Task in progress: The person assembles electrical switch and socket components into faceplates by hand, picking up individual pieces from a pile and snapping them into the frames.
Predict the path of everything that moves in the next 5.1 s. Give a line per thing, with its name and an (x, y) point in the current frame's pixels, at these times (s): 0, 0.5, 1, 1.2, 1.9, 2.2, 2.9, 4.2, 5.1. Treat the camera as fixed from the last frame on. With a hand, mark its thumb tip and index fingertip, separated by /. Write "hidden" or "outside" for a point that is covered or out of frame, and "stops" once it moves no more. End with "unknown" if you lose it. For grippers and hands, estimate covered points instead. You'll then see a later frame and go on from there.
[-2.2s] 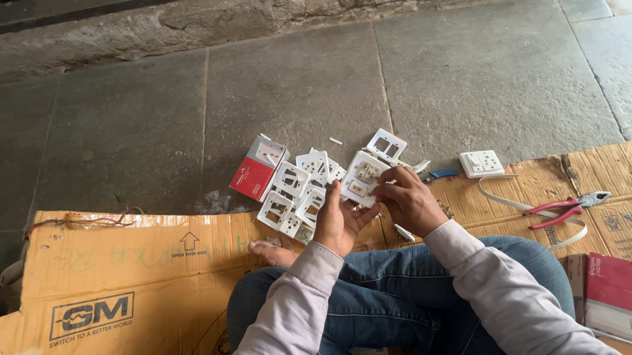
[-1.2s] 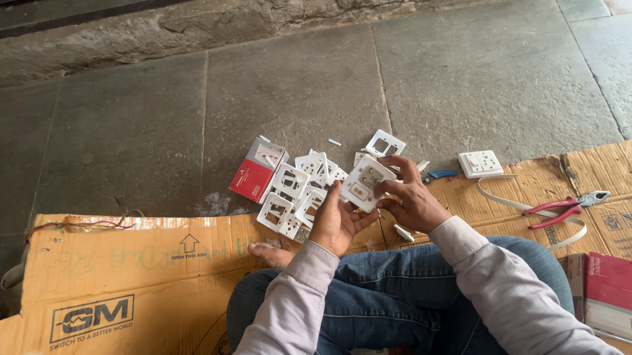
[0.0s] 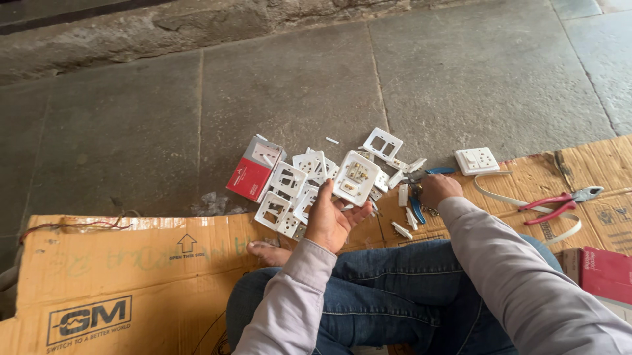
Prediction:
white assembled switch and socket plate: (355, 177) (365, 183) (365, 187) (364, 188) (367, 190) (364, 194) (364, 191) (381, 181) (364, 236)
left hand: (327, 180)/(351, 180) (339, 184)/(346, 184) (349, 187)/(354, 188) (350, 189)/(356, 191) (344, 191)/(351, 188) (343, 191)/(348, 189) (343, 190)/(352, 188) (386, 209)/(369, 179) (314, 179)/(304, 169)
right hand: (424, 195)/(426, 191) (404, 172)/(405, 171) (364, 189)/(372, 180) (366, 190)/(373, 181) (382, 189)/(359, 186) (372, 197)/(353, 190) (374, 196)/(357, 185) (399, 165)/(393, 161) (383, 214)/(379, 213)

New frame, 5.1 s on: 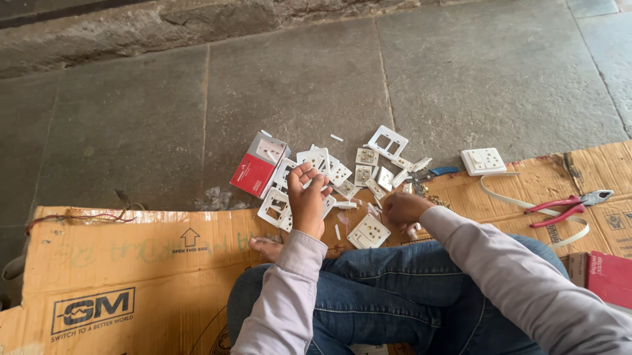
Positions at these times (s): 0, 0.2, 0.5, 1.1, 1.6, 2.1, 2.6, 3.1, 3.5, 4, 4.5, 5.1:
white faceplate frame: (387, 143) (387, 143) (383, 142) (360, 188) (351, 180) (361, 196) (341, 197) (356, 204) (358, 206) (361, 203) (368, 189) (366, 189)
white five-pin socket module: (385, 178) (385, 178) (385, 178) (387, 177) (388, 176) (393, 205) (397, 233) (393, 191) (365, 200) (365, 203) (371, 185) (369, 186)
left hand: (320, 176)/(310, 165) (315, 174)/(306, 164) (315, 175)/(307, 166) (358, 181)/(359, 178) (337, 173)/(345, 174) (349, 178)/(350, 172) (347, 192)/(338, 172) (352, 186)/(357, 181) (351, 179)/(364, 181) (359, 187)/(368, 185) (365, 192)/(362, 175) (361, 189)/(362, 175)
right hand: (387, 213)/(383, 212) (398, 168)/(394, 171) (387, 164)/(392, 152) (392, 162)/(380, 163) (388, 188)/(386, 168) (405, 170)/(403, 169) (402, 232)/(394, 217) (397, 190)/(390, 183) (373, 199)/(371, 192) (373, 203)/(369, 188) (381, 187)/(377, 172) (431, 160)/(428, 156)

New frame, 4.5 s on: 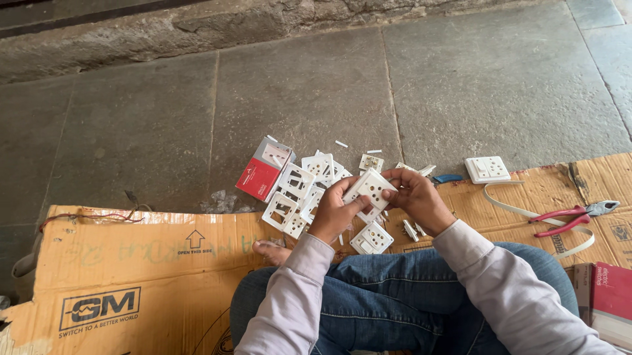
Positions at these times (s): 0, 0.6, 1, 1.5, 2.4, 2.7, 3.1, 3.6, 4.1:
white five-pin socket module: (374, 190) (373, 191) (368, 190) (369, 193) (376, 195) (382, 195) (379, 203) (378, 196) (368, 189)
left hand: (369, 197)/(366, 180) (364, 194)/(365, 180) (361, 190)/(359, 178) (364, 194)/(364, 180) (369, 196)/(370, 183) (374, 200)/(375, 186) (380, 208)/(380, 197) (378, 209)/(378, 194) (363, 192)/(362, 182)
right hand: (385, 193)/(381, 177) (435, 166)/(432, 161) (445, 196)/(444, 198) (442, 199)/(447, 202) (424, 183)/(427, 189) (409, 191)/(406, 189) (389, 202)/(387, 194) (388, 199)/(391, 196) (386, 201)/(383, 197)

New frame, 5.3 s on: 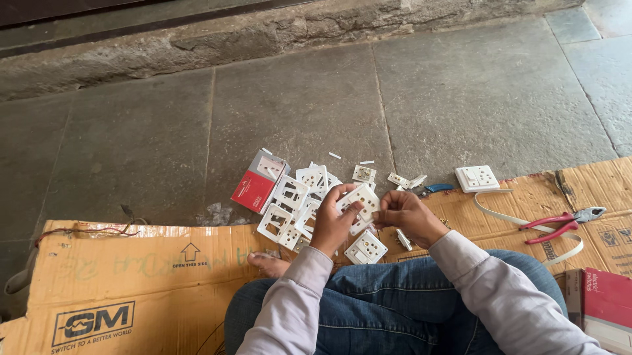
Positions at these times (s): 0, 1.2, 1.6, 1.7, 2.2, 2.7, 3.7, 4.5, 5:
white faceplate frame: (358, 208) (368, 205) (372, 202) (367, 199) (341, 186) (343, 187) (356, 194) stops
white five-pin socket module: (364, 202) (371, 201) (376, 198) (372, 195) (344, 179) (345, 180) (359, 188) stops
left hand: (364, 203)/(355, 189) (384, 221)/(361, 189) (385, 217)/(374, 196) (373, 204)/(366, 187) (319, 179)/(331, 175) (318, 178)/(341, 176) (338, 186)/(347, 184) (337, 187)/(351, 187) (334, 184)/(361, 192)
right hand: (377, 214)/(382, 211) (388, 206)/(390, 204) (393, 197)/(387, 188) (398, 195)/(394, 182) (428, 198)/(431, 198) (425, 196)/(425, 199) (375, 198)/(378, 195) (380, 193)/(380, 188) (381, 205)/(373, 199)

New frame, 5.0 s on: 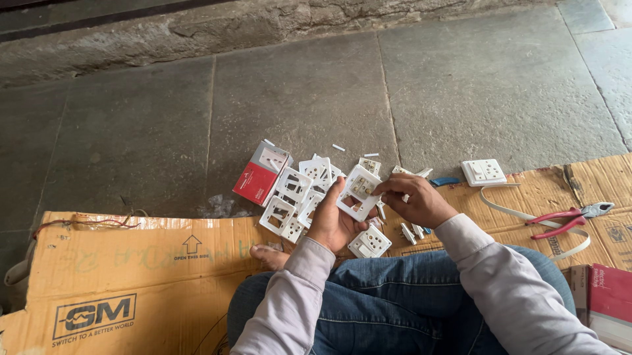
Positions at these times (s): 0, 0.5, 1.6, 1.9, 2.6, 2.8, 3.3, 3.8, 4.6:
white faceplate frame: (360, 192) (361, 194) (359, 193) (358, 191) (371, 202) (371, 203) stops
white five-pin socket module: (362, 186) (365, 189) (361, 186) (361, 185) (372, 196) (370, 198) stops
left hand: (337, 178)/(364, 186) (339, 178)/(367, 187) (333, 176)/(365, 184) (333, 176)/(365, 184) (353, 186)/(361, 188) stops
right hand: (384, 199)/(376, 193) (383, 203)/(380, 197) (379, 203)/(378, 194) (380, 205)/(377, 193) (379, 190)/(377, 185) (378, 190)/(377, 187) (372, 192)/(380, 179) (388, 198)/(367, 195) (387, 192)/(364, 189)

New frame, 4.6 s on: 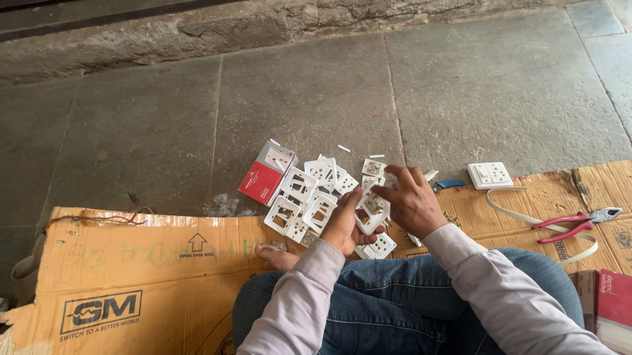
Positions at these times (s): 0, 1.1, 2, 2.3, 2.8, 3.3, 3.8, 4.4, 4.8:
white faceplate frame: (372, 208) (369, 207) (356, 184) (357, 181) (367, 184) (371, 180) (365, 186) (353, 181) (357, 182)
white five-pin socket module: (374, 203) (371, 203) (356, 176) (357, 173) (367, 176) (371, 173) (365, 179) (353, 174) (357, 175)
white rocker switch module: hidden hidden (383, 192) (402, 184) (371, 197) (373, 192) (367, 198) (349, 194) (354, 195)
left hand: (356, 189)/(367, 193) (354, 188)/(365, 193) (354, 191)/(345, 171) (349, 185)/(345, 169) (353, 184)/(354, 168) (364, 191)/(357, 171) (368, 195)/(354, 169) (360, 194)/(341, 165) (364, 195)/(347, 166)
right hand: (391, 193)/(368, 190) (395, 199)/(367, 188) (382, 196)/(385, 183) (407, 193)/(409, 176) (375, 207)/(381, 192) (374, 198)/(384, 188) (395, 190)/(392, 180) (442, 203)/(440, 204) (440, 206)/(442, 207)

